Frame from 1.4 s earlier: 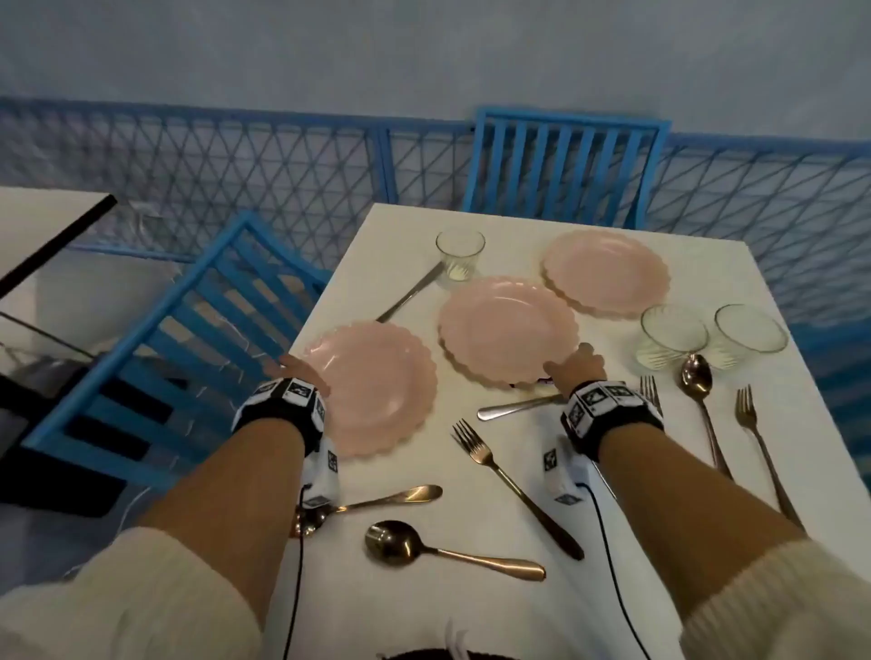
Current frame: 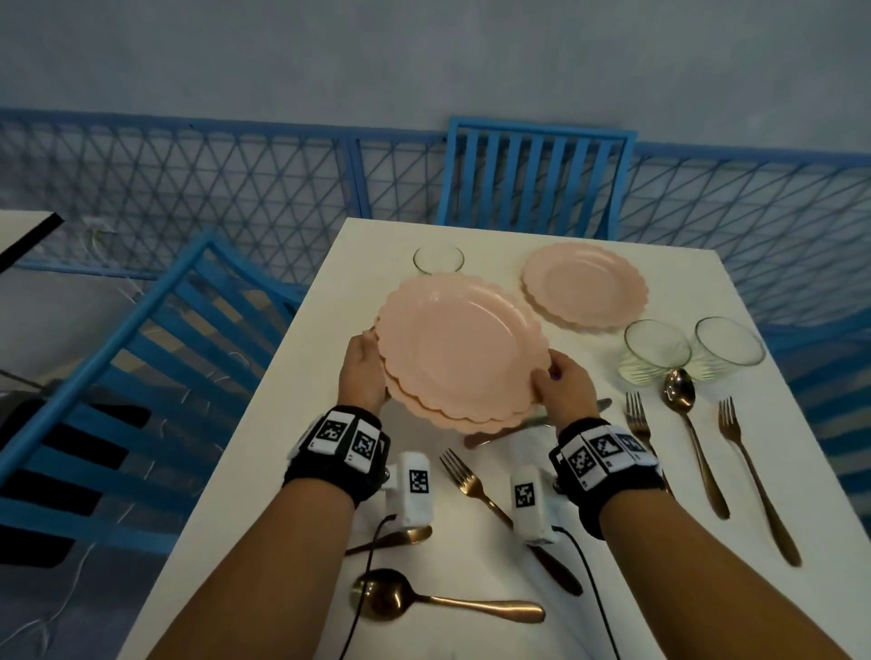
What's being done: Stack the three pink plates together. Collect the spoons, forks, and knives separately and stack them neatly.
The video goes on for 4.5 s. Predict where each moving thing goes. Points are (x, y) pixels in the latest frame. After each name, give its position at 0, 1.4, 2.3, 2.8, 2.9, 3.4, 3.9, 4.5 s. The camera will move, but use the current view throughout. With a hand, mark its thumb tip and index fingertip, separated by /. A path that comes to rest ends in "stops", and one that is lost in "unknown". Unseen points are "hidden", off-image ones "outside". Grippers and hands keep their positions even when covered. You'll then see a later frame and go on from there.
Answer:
pink scalloped plate: (456, 367) (445, 351) (346, 446) (231, 506) (227, 517) (222, 537) (273, 515) hidden
pink scalloped plate: (461, 346) (446, 345) (347, 441) (229, 502) (225, 513) (220, 532) (272, 512) hidden
pink scalloped plate: (584, 286) (570, 268) (347, 431) (232, 490) (229, 501) (225, 518) (278, 498) (276, 513)
gold spoon: (365, 547) (365, 547) (365, 547) (365, 547) (341, 551) (361, 489) (423, 465) (410, 483)
left hand: (371, 321)/(383, 334) (384, 320)/(389, 308) (237, 432)/(268, 417) (130, 553)/(121, 530) (127, 564)/(119, 542) (125, 594)/(114, 577) (195, 556)/(181, 553) (280, 514)/(283, 499)
right hand: (536, 372)/(534, 358) (589, 324)/(588, 321) (431, 459)/(431, 416) (364, 543)/(359, 529) (349, 556)/(350, 541) (371, 500)/(373, 497) (415, 479)/(415, 478) (398, 500)/(396, 499)

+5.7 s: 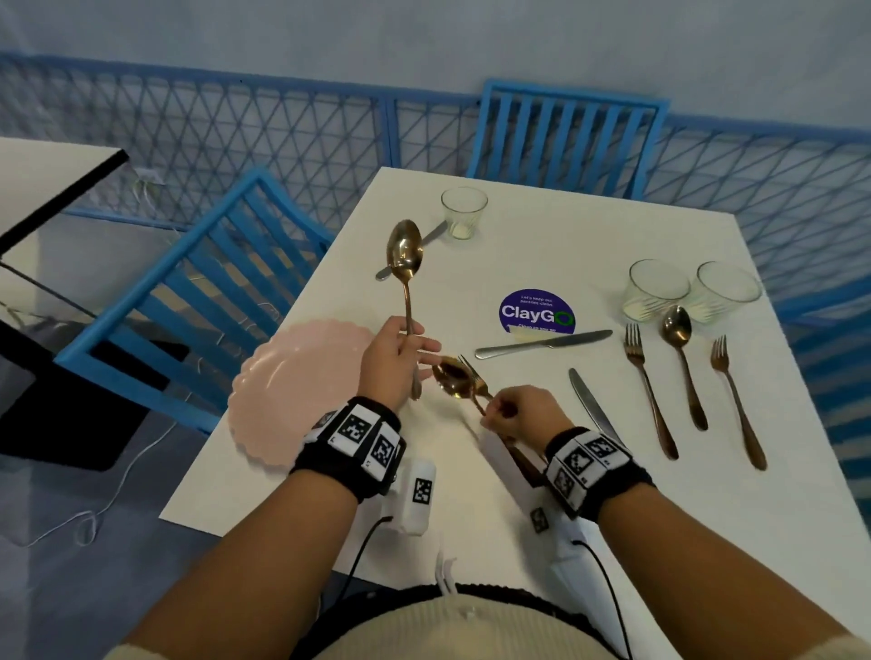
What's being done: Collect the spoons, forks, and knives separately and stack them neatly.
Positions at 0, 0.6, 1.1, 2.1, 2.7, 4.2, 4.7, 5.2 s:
gold spoon: (408, 302) (578, 330) (606, 329) (520, 360) (425, 433) (426, 411) stops
gold spoon: (487, 415) (595, 330) (622, 318) (532, 352) (428, 430) hidden hidden hidden
gold spoon: (685, 365) (685, 365) (680, 351) (564, 375) (428, 430) (429, 410) stops
left hand: (414, 339)/(425, 334) (568, 347)/(589, 353) (595, 347)/(605, 362) (519, 364)/(535, 372) (418, 429)/(431, 432) unknown
right hand: (481, 419)/(487, 422) (584, 325)/(583, 331) (674, 366)/(681, 352) (554, 377)/(559, 379) (419, 433)/(423, 445) unknown

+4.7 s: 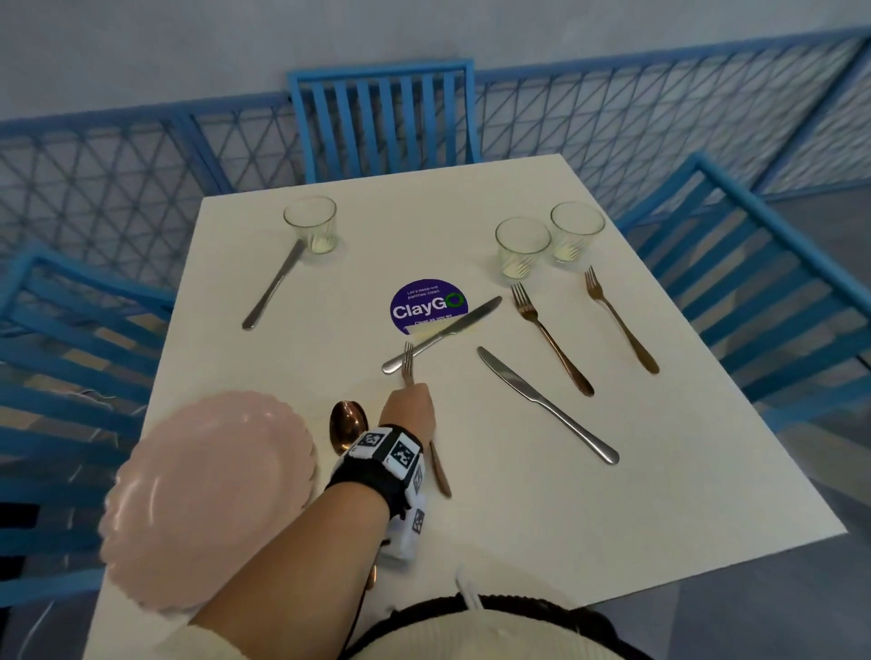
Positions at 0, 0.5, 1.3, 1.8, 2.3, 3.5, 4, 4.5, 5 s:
gold fork: hidden hidden (513, 349) (535, 340) (526, 336) (396, 465) (387, 474) (383, 503) (383, 503)
gold fork: (551, 340) (551, 340) (549, 350) (556, 334) (537, 334) (402, 463) (389, 474) (394, 501) (394, 501)
gold fork: (621, 320) (621, 320) (621, 320) (621, 320) (613, 312) (410, 461) (392, 474) (407, 497) (407, 497)

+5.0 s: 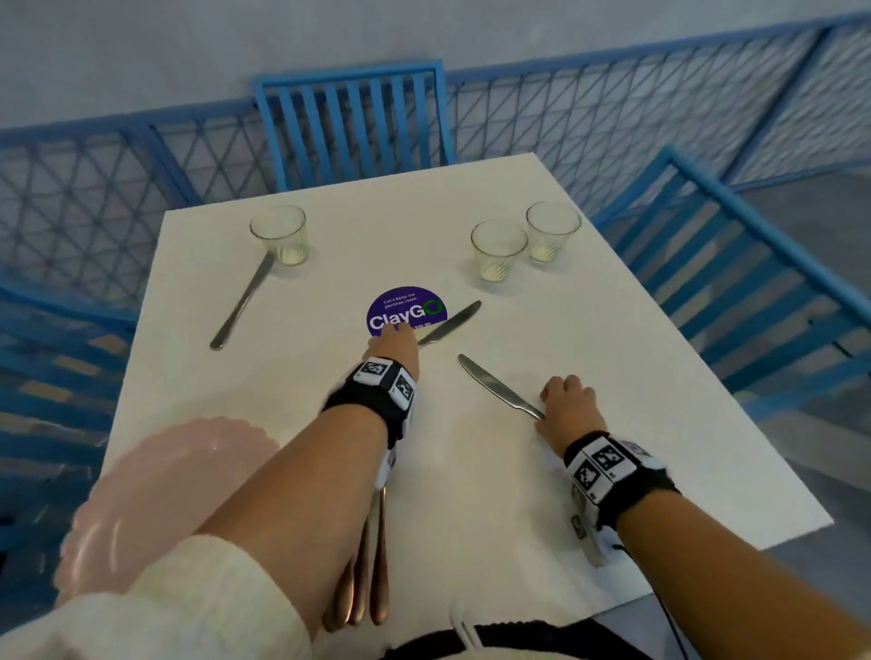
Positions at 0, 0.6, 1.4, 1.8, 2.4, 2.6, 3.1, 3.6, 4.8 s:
silver table knife: (429, 336) (431, 337) (397, 313) (364, 324) (351, 311) (359, 312) (362, 321) (371, 329) (413, 469)
silver table knife: (531, 410) (537, 399) (473, 326) (372, 323) (355, 307) (363, 308) (368, 317) (377, 327) (421, 470)
silver table knife: (242, 299) (242, 299) (242, 299) (242, 299) (245, 284) (246, 298) (239, 306) (230, 281) (401, 494)
left hand: (404, 360)/(397, 330) (408, 359)/(397, 355) (401, 347)/(395, 340) (365, 348)/(352, 347) (245, 304)/(233, 294) (234, 317)/(222, 307) (236, 343)/(229, 342) (233, 319)/(225, 321) (409, 555)/(394, 539)
right hand: (542, 414)/(547, 388) (549, 409)/(550, 396) (468, 330)/(465, 339) (363, 337)/(358, 343) (337, 302)/(330, 308) (347, 303)/(336, 310) (350, 312)/(342, 317) (359, 329)/(348, 330) (405, 491)/(420, 504)

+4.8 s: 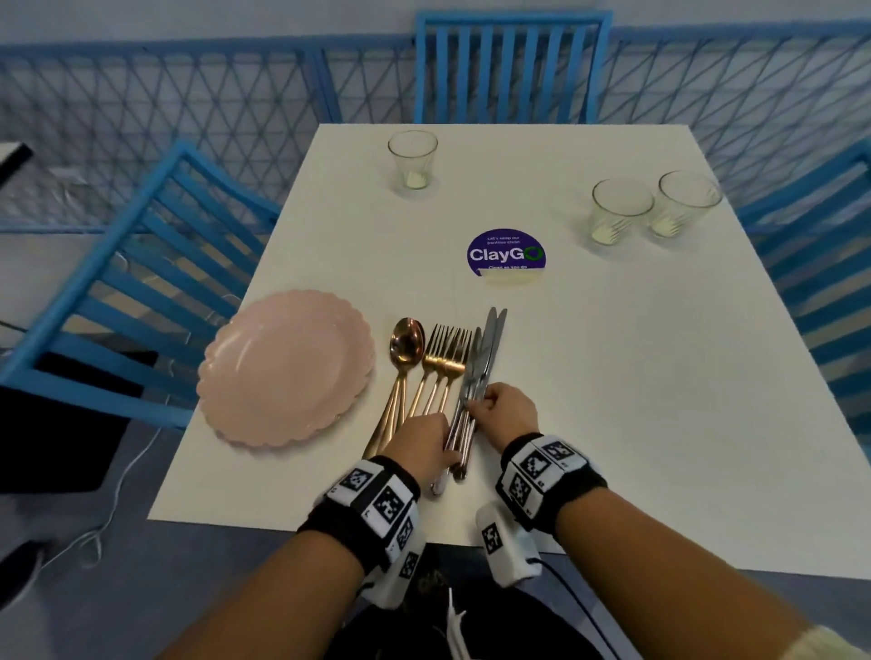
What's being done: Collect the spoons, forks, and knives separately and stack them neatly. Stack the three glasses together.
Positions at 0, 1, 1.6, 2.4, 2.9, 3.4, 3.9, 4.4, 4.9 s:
silver table knife: (476, 388) (470, 369) stops
silver table knife: (483, 391) (480, 372) stops
silver table knife: (460, 406) (456, 375) stops
clear ribbed glass: (412, 159) (412, 159) hidden hidden hidden hidden (565, 248) (550, 266) (581, 253)

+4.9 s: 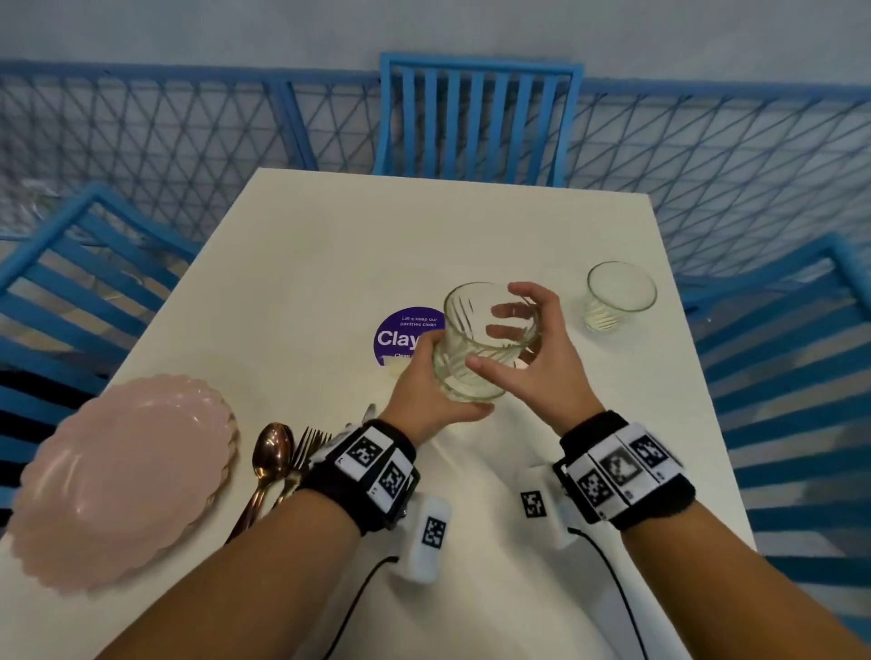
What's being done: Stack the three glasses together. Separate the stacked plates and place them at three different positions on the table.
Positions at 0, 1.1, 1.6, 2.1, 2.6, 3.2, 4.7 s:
pink scalloped plate: (122, 482) (122, 482) (122, 482) (122, 482) (122, 482) (122, 482) (340, 332)
clear ribbed glass: (467, 370) (490, 356) (444, 407) (417, 433) (414, 448) stops
clear ribbed glass: (487, 331) (494, 345) (445, 399) (418, 425) (414, 441) stops
clear ribbed glass: (616, 295) (613, 291) (519, 306) (420, 414) (413, 433) stops
left hand: (494, 409)/(461, 336) (511, 395)/(480, 325) (469, 453)/(437, 379) (444, 479)/(403, 413) (437, 504)/(379, 408) (121, 481)/(74, 441) (221, 305)/(235, 283)
right hand: (462, 365)/(509, 288) (581, 300)/(637, 283) (483, 343)/(538, 273) (392, 474)/(429, 380) (381, 494)/(434, 387) (216, 507)/(231, 447) (433, 379)/(483, 350)

